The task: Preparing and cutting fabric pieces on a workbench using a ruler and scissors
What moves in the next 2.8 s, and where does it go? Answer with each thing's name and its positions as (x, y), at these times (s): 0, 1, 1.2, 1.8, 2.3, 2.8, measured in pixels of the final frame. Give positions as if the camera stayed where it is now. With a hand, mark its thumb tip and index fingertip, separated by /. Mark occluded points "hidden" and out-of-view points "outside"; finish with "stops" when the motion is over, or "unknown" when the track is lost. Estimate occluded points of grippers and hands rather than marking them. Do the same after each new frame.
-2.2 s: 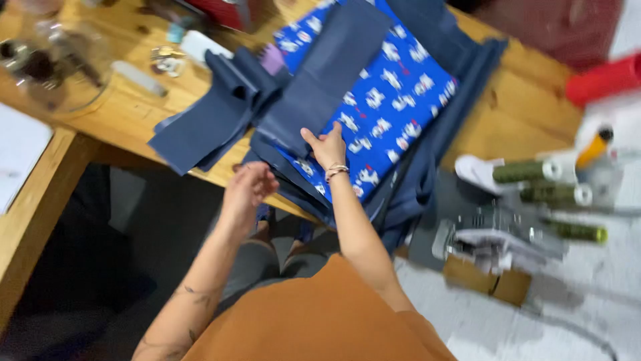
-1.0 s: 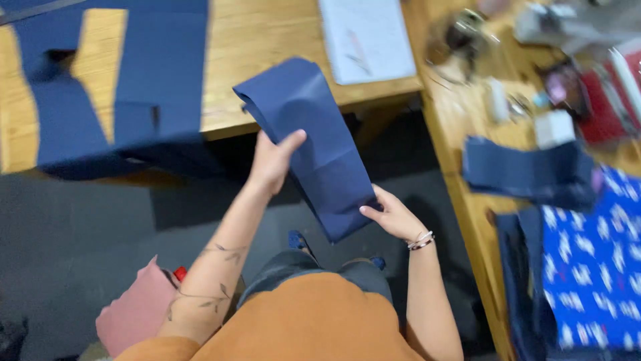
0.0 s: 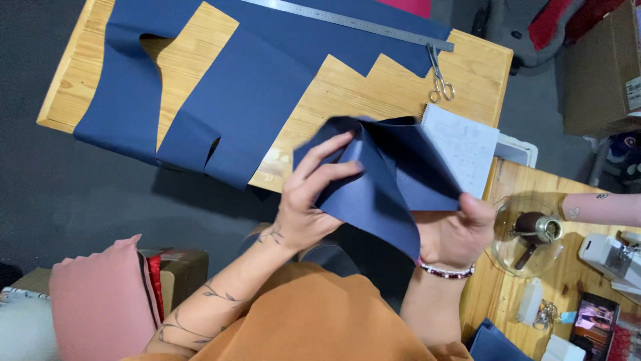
long shiny navy fabric strip: (381, 175) (263, 102) (266, 124) (285, 130) (278, 128) (275, 129)
left hand: (370, 202)/(362, 168) (129, 77)/(106, 68) (118, 91)/(92, 93) (137, 98)/(109, 86) (130, 89)/(117, 86) (119, 80)/(115, 78)
right hand: (468, 203)/(444, 155) (430, 121)/(436, 119) (407, 157)/(427, 157) (431, 153)/(439, 152) (435, 142)/(430, 144) (430, 139)/(430, 143)

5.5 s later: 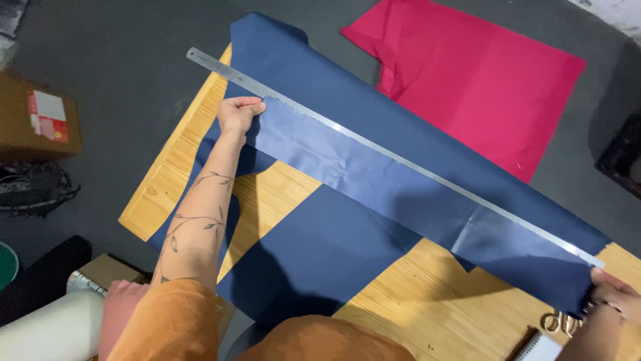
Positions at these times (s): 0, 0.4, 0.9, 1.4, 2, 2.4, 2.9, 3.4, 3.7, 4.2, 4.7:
long shiny navy fabric strip: (416, 199) (417, 199) (420, 203) (421, 202) (396, 196) (400, 195) (406, 239) outside outside (334, 347) (261, 242)
left hand: (265, 106)/(260, 101) (266, 103)/(262, 99) (267, 104)/(264, 101) (270, 108)/(267, 104) (259, 103)/(250, 99) (254, 95)/(255, 90) (236, 116)/(235, 110) outside/(359, 342) outside/(285, 352) (257, 344)/(250, 330) (139, 153)/(133, 154)
right hand: (602, 261)/(611, 274) (593, 265)/(602, 272) (599, 274)/(598, 270) (597, 274)/(601, 275) (595, 277)/(602, 280) (606, 284)/(609, 286) outside/(617, 360) (366, 333)/(374, 318) (359, 340)/(363, 332) (335, 353)/(357, 319) (428, 325)/(444, 317)

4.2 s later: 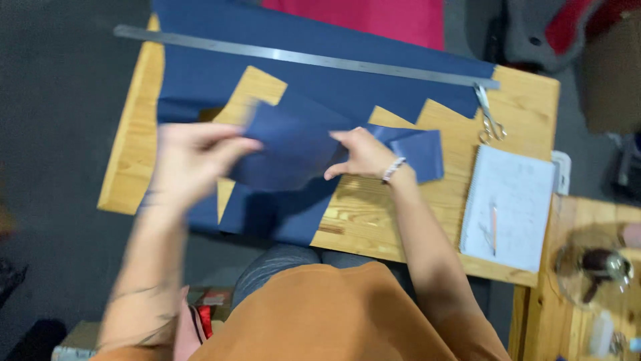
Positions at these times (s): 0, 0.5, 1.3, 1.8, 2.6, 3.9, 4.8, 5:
long shiny navy fabric strip: (320, 148) (237, 156) (277, 159) (276, 160) (284, 177) (297, 181) (293, 184) (304, 184)
left hand: (258, 142)/(249, 134) (90, 127)/(84, 133) (115, 152)/(107, 152) (111, 161)/(97, 160) (216, 137)/(191, 104) (404, 195)/(403, 188) (397, 179)/(391, 172) (411, 185)/(404, 178)
right hand: (327, 176)/(333, 145) (394, 162)/(401, 147) (450, 162)/(449, 170) (428, 147)/(431, 151) (426, 174)/(432, 172) (417, 189)/(419, 187) (457, 177)/(453, 178) (479, 143)/(484, 140)

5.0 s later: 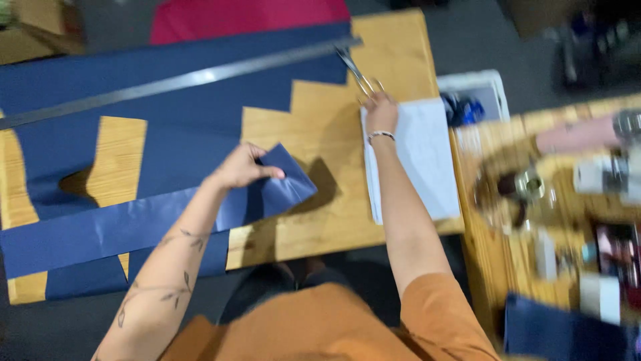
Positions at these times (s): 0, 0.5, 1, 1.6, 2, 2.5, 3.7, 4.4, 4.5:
long shiny navy fabric strip: (155, 221) (107, 225) (74, 246) (74, 243) (125, 234) (109, 234) (51, 245) (117, 228) (146, 223)
metal scissors: (361, 76) (348, 76) (238, 182) (196, 190) (215, 177) (233, 188) (260, 183) (313, 149) (310, 138)
left hand: (283, 175)/(276, 171) (184, 152)/(179, 148) (136, 138)/(134, 135) (139, 137)/(136, 135) (159, 156)/(150, 148) (142, 171)/(130, 163) (195, 206)/(185, 195) (243, 184)/(235, 178) (274, 172)/(269, 165)
right hand: (367, 99)/(371, 95) (360, 95)/(366, 96) (231, 233)/(240, 217) (224, 219)/(233, 230) (242, 196)/(241, 218) (253, 207)/(268, 220) (286, 234)/(273, 229) (301, 167)/(313, 169) (305, 168)/(316, 165)

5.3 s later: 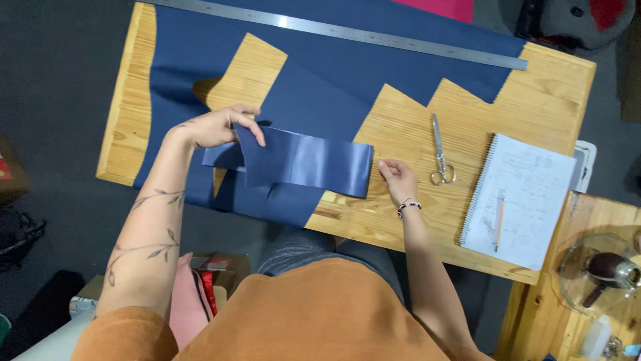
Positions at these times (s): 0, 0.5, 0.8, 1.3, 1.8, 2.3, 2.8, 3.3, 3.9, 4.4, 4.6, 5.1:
long shiny navy fabric strip: (301, 160) (295, 158) (289, 157) (333, 178) (360, 173) (396, 175) stops
matte navy fabric strip: hidden hidden hidden hidden hidden outside outside outside outside (522, 235) (401, 128) (343, 136)
navy fabric strip: outside outside outside outside outside outside outside outside outside (451, 239) (392, 177) (385, 196)
left hand: (246, 143)/(264, 141) (225, 135)/(215, 120) (221, 141)/(205, 128) (314, 173)/(311, 120) (358, 169)/(354, 157) (481, 281)/(490, 252) outside outside outside (519, 255)/(518, 234) (411, 144)/(390, 136) (357, 193)/(353, 165)
right hand: (378, 163)/(383, 163) (370, 156)/(370, 161) (358, 163)/(367, 161) (396, 183)/(397, 177) (502, 224)/(506, 218) outside outside outside outside (502, 329)/(519, 272) (446, 252)/(450, 241) (405, 205)/(421, 194)

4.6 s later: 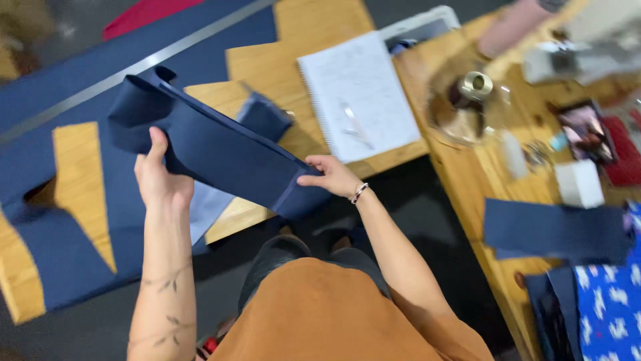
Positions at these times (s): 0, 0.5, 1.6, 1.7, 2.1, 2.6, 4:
matte navy fabric strip: (140, 115) (166, 153) (179, 161) (188, 165) (224, 224) (361, 336) outside
navy fabric strip: (235, 155) (257, 176) (265, 190) (272, 197) (307, 237) (376, 302) (423, 309)
short navy fabric pieces: (556, 233) (556, 233) (556, 233) (556, 233) (556, 233) (556, 233) (471, 257)
left hand: (154, 122)/(152, 127) (215, 188)/(195, 169) (215, 191)/(214, 184) (218, 199)/(221, 193) (253, 253)/(266, 249) (362, 350)/(371, 352) (452, 360)/(459, 350)
right hand: (295, 182)/(296, 171) (273, 169)/(278, 150) (291, 203)/(301, 183) (297, 210)/(303, 193) (338, 269)/(326, 253) (373, 338)/(389, 331) outside

